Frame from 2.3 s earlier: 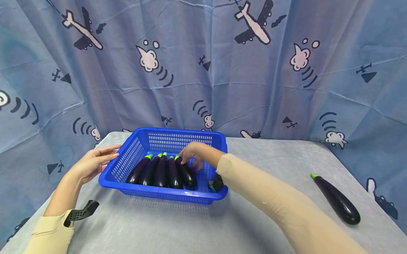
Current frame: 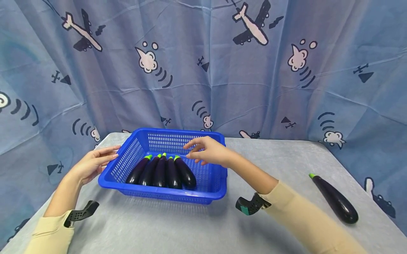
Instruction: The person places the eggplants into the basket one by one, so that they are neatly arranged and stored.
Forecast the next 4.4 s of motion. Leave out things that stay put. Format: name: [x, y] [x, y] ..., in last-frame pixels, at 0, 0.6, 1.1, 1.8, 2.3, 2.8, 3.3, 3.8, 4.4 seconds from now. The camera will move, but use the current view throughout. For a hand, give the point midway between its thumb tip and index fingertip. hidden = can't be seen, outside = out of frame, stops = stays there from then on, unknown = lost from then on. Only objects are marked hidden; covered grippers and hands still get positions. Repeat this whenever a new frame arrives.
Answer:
right hand: [193, 153] [204, 150] [223, 151] [258, 152] [280, 154] [298, 153] [322, 149] [326, 152] [330, 161]

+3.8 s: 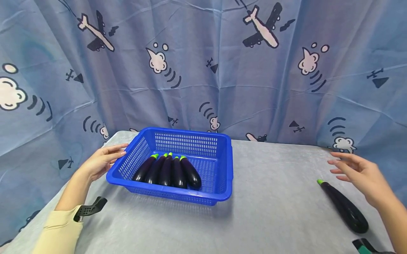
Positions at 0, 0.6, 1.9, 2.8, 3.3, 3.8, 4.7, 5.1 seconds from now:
dark purple eggplant with green stem: [344, 207] [344, 207] hidden hidden [331, 199] [325, 197] [307, 186] [292, 176]
right hand: [336, 158] [339, 168] unknown

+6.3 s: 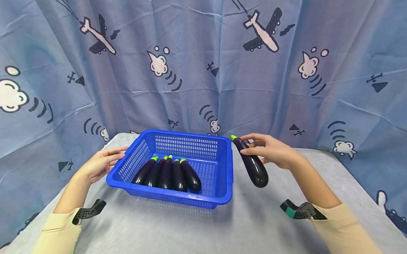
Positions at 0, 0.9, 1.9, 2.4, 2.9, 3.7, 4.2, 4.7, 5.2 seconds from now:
dark purple eggplant with green stem: [251, 162] [230, 157] [204, 153] [201, 157] [199, 160] [202, 168] [203, 170] [202, 173] [202, 173]
right hand: [247, 145] [227, 142] [203, 140] [202, 145] [200, 148] [201, 157] [202, 159] [202, 158] [201, 153]

